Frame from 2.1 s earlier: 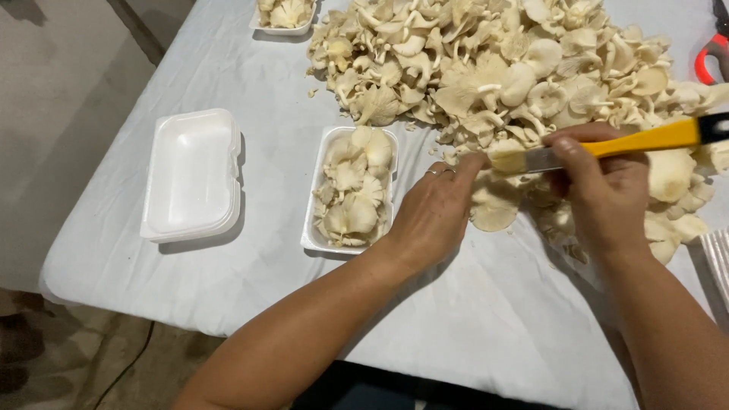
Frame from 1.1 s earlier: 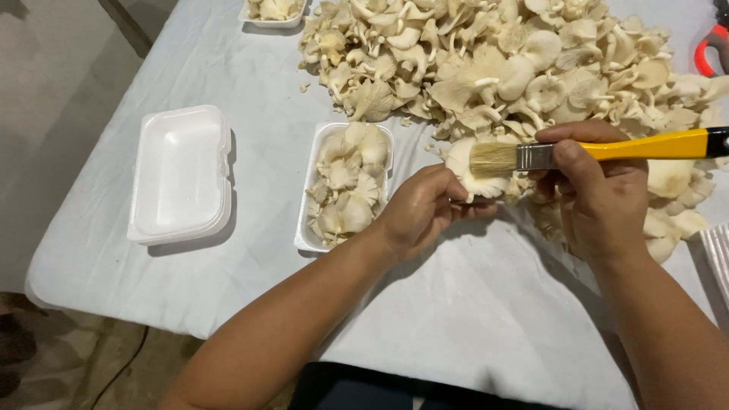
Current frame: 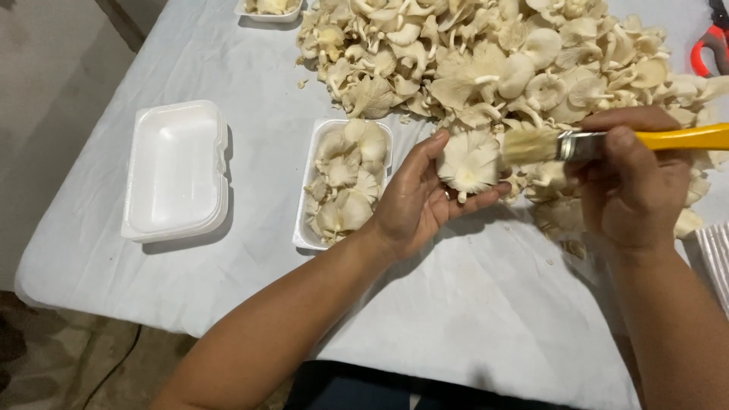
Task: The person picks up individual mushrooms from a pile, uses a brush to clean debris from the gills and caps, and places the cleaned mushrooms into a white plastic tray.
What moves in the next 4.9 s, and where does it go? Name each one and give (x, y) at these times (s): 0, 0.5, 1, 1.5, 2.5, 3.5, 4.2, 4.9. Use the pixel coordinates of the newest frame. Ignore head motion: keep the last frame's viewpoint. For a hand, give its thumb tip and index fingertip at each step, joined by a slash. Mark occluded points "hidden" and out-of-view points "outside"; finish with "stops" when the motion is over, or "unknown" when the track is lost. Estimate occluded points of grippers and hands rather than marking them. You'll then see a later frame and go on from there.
yellow-handled brush: (632, 141) (675, 134) (635, 144) (587, 172) (593, 160) (599, 157) (628, 141) (586, 168)
round oyster mushroom: (469, 163) (476, 173) (478, 184) (475, 193) (478, 205) (473, 193) (466, 180) (463, 168)
left hand: (444, 140)/(473, 139) (450, 139)/(482, 138) (449, 134)/(505, 167) (446, 135)/(517, 174) (455, 139)/(514, 201) (443, 132)/(498, 172) (439, 129)/(454, 128) (434, 133)/(442, 121)
right hand: (612, 128)/(593, 126) (670, 114)/(646, 118) (618, 132)/(597, 129) (536, 193)/(515, 186) (547, 171)/(542, 162) (552, 164)/(550, 155) (605, 134)/(597, 127) (531, 178)/(522, 169)

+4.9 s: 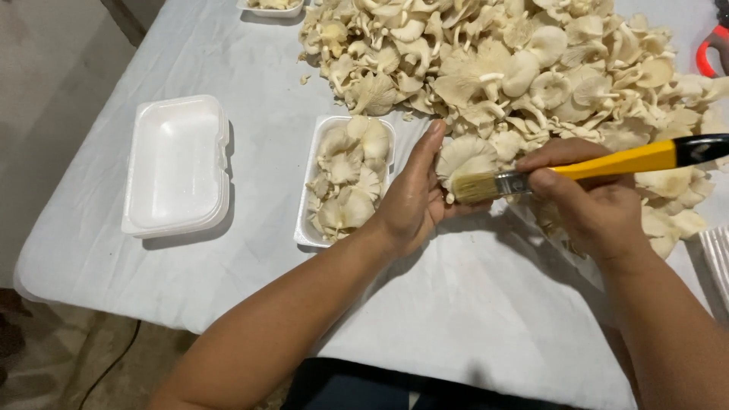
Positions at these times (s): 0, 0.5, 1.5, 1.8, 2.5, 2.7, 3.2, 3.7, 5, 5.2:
yellow-handled brush: (592, 167) (599, 164) (595, 160) (616, 143) (613, 153) (607, 151) (599, 151) (614, 143) (698, 126) (691, 128)
round oyster mushroom: (467, 166) (467, 165) (475, 179) (479, 186) (477, 193) (476, 193) (481, 198) (384, 104) (353, 161) (344, 176)
left hand: (439, 130)/(446, 119) (434, 129)/(440, 120) (448, 128)/(489, 141) (453, 131)/(508, 166) (453, 133)/(509, 172) (455, 132)/(508, 172) (477, 149)/(510, 191) (397, 107)/(394, 76) (372, 153)/(366, 154) (463, 188)/(467, 169)
right hand: (536, 177)/(527, 168) (556, 170)/(549, 160) (558, 168)/(547, 155) (579, 140)/(572, 135) (580, 149)/(572, 143) (559, 150)/(564, 148) (549, 152)/(547, 148) (573, 136)/(567, 133) (673, 104)/(662, 115) (659, 105)/(650, 107)

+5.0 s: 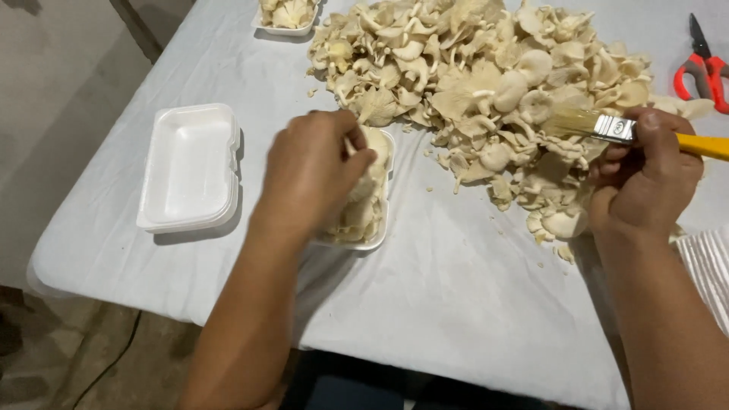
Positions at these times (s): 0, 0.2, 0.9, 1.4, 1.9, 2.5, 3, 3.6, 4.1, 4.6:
yellow-handled brush: (666, 139) (660, 140) (635, 144) (662, 139) (606, 153) (611, 144) (611, 144) (630, 140) (636, 142) (602, 147)
round oyster mushroom: (355, 165) (346, 179) stops
small oyster mushroom: (496, 156) (496, 156) (485, 163) (485, 154) (488, 154) (491, 169) (496, 177) (488, 166) (479, 158) (491, 181)
left hand: (372, 156)/(367, 157) (455, 191)/(459, 174) (466, 168)/(474, 141) (471, 182)/(481, 148) (479, 183)/(497, 163) (480, 193)/(496, 175) (481, 205)/(496, 152) (474, 193)/(493, 160) (470, 185)/(483, 155) (486, 206)/(500, 169)
right hand: (644, 119)/(635, 128) (632, 119)/(624, 122) (587, 132)/(588, 132) (643, 120)/(640, 124) (579, 152)/(569, 150) (579, 136)/(574, 133) (580, 136)/(575, 135) (601, 131)/(593, 131) (611, 128)/(604, 128) (567, 144)/(560, 140)

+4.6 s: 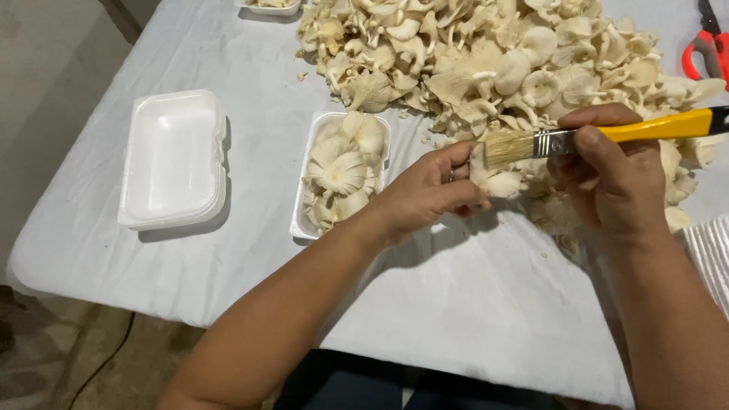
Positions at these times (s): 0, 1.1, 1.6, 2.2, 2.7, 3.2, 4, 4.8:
yellow-handled brush: (613, 133) (605, 135) (628, 127) (638, 124) (638, 125) (682, 103) (587, 157) (588, 162)
small oyster mushroom: (493, 171) (335, 176) (338, 176) stops
fan-shaped oyster mushroom: (368, 90) (368, 90) (368, 90) (379, 88) (379, 60) (480, 151) (468, 158) (460, 165)
left hand: (488, 198)/(502, 158) (330, 195)/(333, 166) (347, 189)/(352, 172) (360, 100)/(358, 71) (353, 76)/(363, 44) (468, 176)/(481, 149) (464, 170)/(457, 185) (453, 171)/(450, 184)
right hand: (575, 131)/(566, 126) (574, 129)/(568, 127) (598, 115)/(589, 118) (608, 111)/(607, 116) (608, 112)/(600, 118) (695, 88)/(666, 86) (557, 166)/(560, 151) (549, 161)/(550, 151)

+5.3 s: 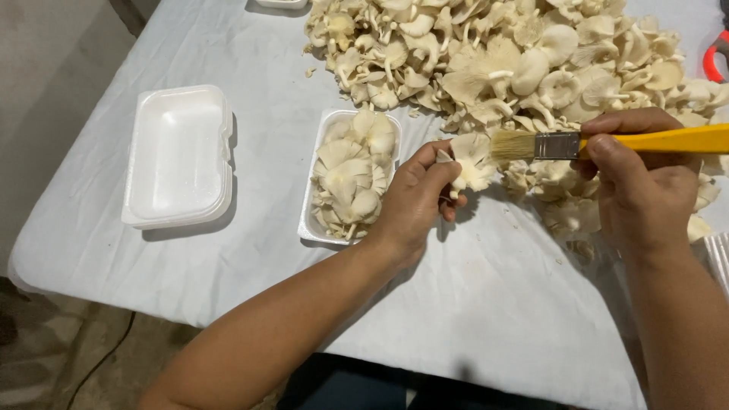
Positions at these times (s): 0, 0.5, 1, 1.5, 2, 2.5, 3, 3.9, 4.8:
yellow-handled brush: (621, 143) (596, 152) (602, 147) (615, 138) (623, 145) (634, 134) (629, 135) (633, 133) (711, 123)
fan-shaped oyster mushroom: (470, 162) (477, 172) (491, 175) (486, 177) (477, 184) (391, 96) (356, 123) hidden hidden
large oyster mushroom: (481, 73) (481, 73) (481, 73) (481, 73) (481, 73) (481, 73) (481, 73) (481, 73) (507, 79)
left hand: (456, 165)/(461, 148) (478, 175)/(481, 172) (489, 207)/(496, 160) (478, 200)/(489, 159) (486, 188)/(488, 171) (385, 103)/(383, 59) (350, 119)/(337, 106) (389, 159)/(357, 123) (479, 86)/(516, 66)
right hand: (593, 139)/(596, 135) (567, 158)/(566, 147) (573, 152)/(571, 141) (590, 134)/(591, 131) (604, 142)/(598, 133) (615, 127)/(612, 124) (608, 130)/(602, 127) (612, 127)/(605, 129) (698, 117)/(705, 115)

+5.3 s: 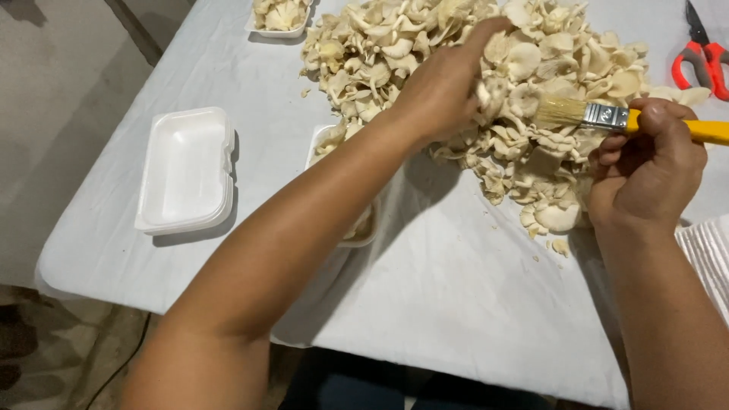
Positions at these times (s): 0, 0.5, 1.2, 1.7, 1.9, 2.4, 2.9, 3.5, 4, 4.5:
yellow-handled brush: (655, 123) (610, 134) (608, 139) (600, 139) (561, 157) (553, 167) (573, 171) (590, 161) (562, 164) (563, 154)
large oyster mushroom: (490, 93) (488, 156) (465, 177) (461, 175) (460, 173) (447, 167) (446, 166) (446, 168) (448, 171) (448, 174)
left hand: (465, 101)/(506, 22) (451, 170)/(467, 139) (441, 152)/(458, 152) (438, 156)/(428, 145) (433, 155)/(421, 149) (420, 147)/(432, 133) (414, 146)/(416, 128) (420, 147)/(429, 136) (417, 143)/(433, 148) (399, 143)/(435, 135)
right hand: (646, 114)/(640, 113) (589, 130)/(586, 131) (605, 130)/(609, 125) (591, 131)/(589, 124) (528, 163)/(529, 152) (524, 174)/(515, 163) (544, 177)/(539, 172) (580, 160)/(571, 151) (535, 166)/(530, 159) (540, 155)/(539, 147)

